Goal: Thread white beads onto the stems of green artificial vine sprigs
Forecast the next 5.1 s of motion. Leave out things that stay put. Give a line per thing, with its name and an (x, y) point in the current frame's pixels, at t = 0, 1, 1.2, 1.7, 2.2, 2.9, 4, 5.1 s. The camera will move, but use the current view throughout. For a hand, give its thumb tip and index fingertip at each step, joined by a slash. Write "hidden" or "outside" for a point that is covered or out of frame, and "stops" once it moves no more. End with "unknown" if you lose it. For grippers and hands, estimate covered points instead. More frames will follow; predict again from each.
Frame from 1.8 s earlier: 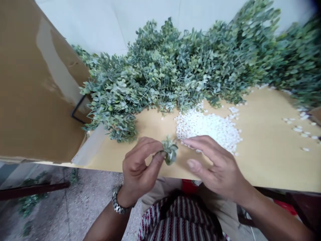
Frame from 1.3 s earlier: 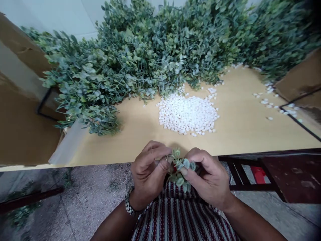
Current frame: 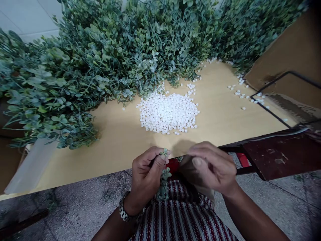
green artificial vine sprig: (165, 173) (159, 158) (157, 159) (160, 159) (167, 154) (166, 156) (164, 154) (152, 163)
small white bead: hidden (172, 132) (173, 132) (173, 142) (179, 150) (174, 153) (170, 152) (158, 143)
left hand: (166, 155)/(172, 154) (161, 144)/(165, 143) (159, 143)/(164, 143) (165, 144)/(170, 145) (173, 150)/(179, 156) (170, 153)/(174, 159) (168, 151)/(171, 157) (159, 146)/(164, 147)
right hand: (195, 157)/(187, 155) (177, 132)/(173, 133) (176, 132)/(174, 134) (175, 141)/(171, 142) (180, 150)/(176, 150) (177, 151)/(170, 152) (172, 153)/(170, 154) (179, 147)/(177, 144)

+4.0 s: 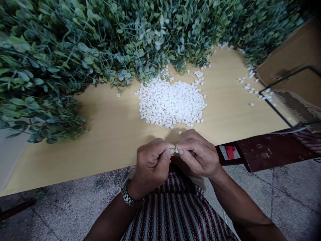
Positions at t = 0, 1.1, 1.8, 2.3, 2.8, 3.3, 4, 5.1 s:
green artificial vine sprig: (170, 153) (158, 166) (171, 165) (173, 163) (166, 169) (164, 162) (177, 165) (175, 168)
small white bead: (177, 151) (166, 141) (165, 140) (171, 155) hidden hidden hidden hidden
small white bead: (180, 133) (180, 133) (180, 133) (180, 133) (180, 133) (181, 133) (190, 141) (185, 148)
left hand: (174, 150)/(178, 157) (167, 145)/(173, 146) (164, 141)/(171, 146) (185, 159)/(184, 146) (171, 150)/(175, 151) (168, 145)/(174, 146) (184, 144)/(187, 152) (181, 147)/(184, 154)
right hand: (179, 152)/(177, 153) (191, 147)/(189, 143) (173, 164)/(172, 157) (176, 153)/(178, 155) (194, 140)/(190, 141) (184, 135)/(180, 135) (190, 142)/(188, 143) (184, 148)/(185, 150)

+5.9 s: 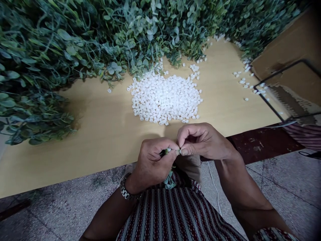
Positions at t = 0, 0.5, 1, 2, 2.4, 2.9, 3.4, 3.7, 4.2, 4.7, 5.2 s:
green artificial vine sprig: (170, 171) (171, 170) (171, 169) (180, 192) (170, 164) (172, 149) (159, 147) (164, 148) (183, 157) (182, 161) (182, 164)
small white bead: (181, 151) (179, 151) (181, 152) (184, 181) (150, 163) hidden hidden hidden hidden hidden hidden
small white bead: hidden hidden hidden hidden hidden hidden (185, 120) (185, 121) (193, 155) (192, 159) (190, 163)
left hand: (178, 150)/(181, 161) (177, 150)/(181, 158) (180, 152)/(180, 154) (182, 179)/(189, 182) (164, 173)/(167, 158) (173, 149)/(179, 152) (164, 145)/(167, 152) (172, 148)/(174, 153) (186, 154)/(192, 165) (184, 158)/(191, 169) (183, 161)/(184, 175)
right hand: (179, 153)/(184, 151) (178, 152)/(184, 153) (186, 150)/(184, 148) (179, 177)/(167, 173) (176, 160)/(180, 156) (167, 158)/(168, 161) (195, 121)/(187, 121) (191, 124)/(189, 126) (192, 151)/(193, 153) (193, 156)/(192, 159) (190, 161)/(189, 163)

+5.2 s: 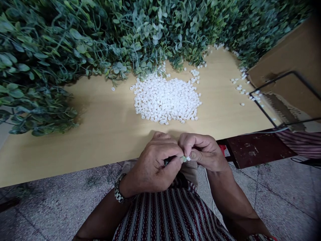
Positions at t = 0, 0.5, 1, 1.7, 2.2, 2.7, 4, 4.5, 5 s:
green artificial vine sprig: (181, 160) (181, 160) (177, 159) (177, 156) (178, 155) (177, 153) hidden hidden hidden
small white bead: (188, 159) (187, 160) (183, 160) (182, 156) (181, 155) (180, 154) hidden hidden hidden
dark green bushy vine sprig: hidden hidden hidden hidden hidden hidden hidden (4, 111) (50, 109)
left hand: (181, 157)/(182, 171) (182, 158)/(184, 169) (181, 157)/(178, 169) (180, 153)/(177, 166) stops
right hand: (188, 157)/(187, 159) (187, 159)/(186, 162) (183, 159)/(183, 161) (184, 154)/(183, 156) (182, 153)/(182, 155) (181, 152)/(180, 155) (209, 149)/(204, 149) unknown

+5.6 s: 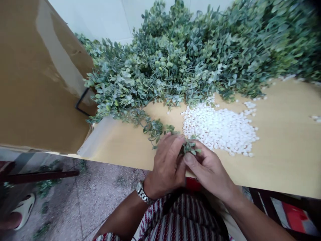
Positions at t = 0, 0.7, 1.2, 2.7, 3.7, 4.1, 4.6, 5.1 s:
green artificial vine sprig: (190, 147) (228, 151) (232, 155) (192, 223) (202, 202) (226, 203) (227, 206) (227, 210)
small green sprig with looped stem: hidden (197, 138) (192, 142) (194, 146) stops
small white bead: hidden hidden hidden hidden (209, 192) (236, 201) (234, 200) (230, 197)
left hand: (186, 157)/(190, 138) (161, 143)/(166, 134) (184, 158)/(190, 153) (189, 206)/(201, 206) (200, 192)/(204, 194) (225, 195)/(235, 208) (224, 195)/(235, 207) (223, 194)/(233, 205)
right hand: (184, 154)/(178, 145) (242, 154)/(235, 150) (253, 160)/(239, 154) (220, 189)/(211, 183) (209, 190)/(207, 190) (233, 197)/(233, 198) (233, 198)/(230, 198) (230, 195)/(227, 197)

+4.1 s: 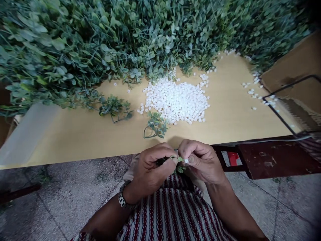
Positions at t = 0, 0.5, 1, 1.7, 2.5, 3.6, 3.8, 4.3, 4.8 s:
green artificial vine sprig: (179, 165) (180, 168) (180, 171) (178, 174) (164, 162) (174, 158) (168, 151) (171, 149) (174, 140)
small white bead: (187, 161) (186, 160) (183, 160) (183, 159) (162, 134) (160, 145) (154, 138) (150, 140) (158, 134)
left hand: (178, 159)/(184, 166) (178, 159)/(185, 166) (179, 158)/(185, 164) (178, 158)/(183, 163) (159, 138)/(161, 141) (171, 156)/(171, 146) (169, 150)/(164, 137) (171, 141)/(167, 145) (175, 136)/(175, 136)
right hand: (185, 158)/(184, 160) (185, 159)/(183, 160) (183, 158)/(182, 160) (182, 158)/(182, 159) (173, 179)/(170, 170) (192, 165)/(189, 166) (191, 159)/(187, 157) (202, 147)/(195, 141) (194, 122)/(191, 125)

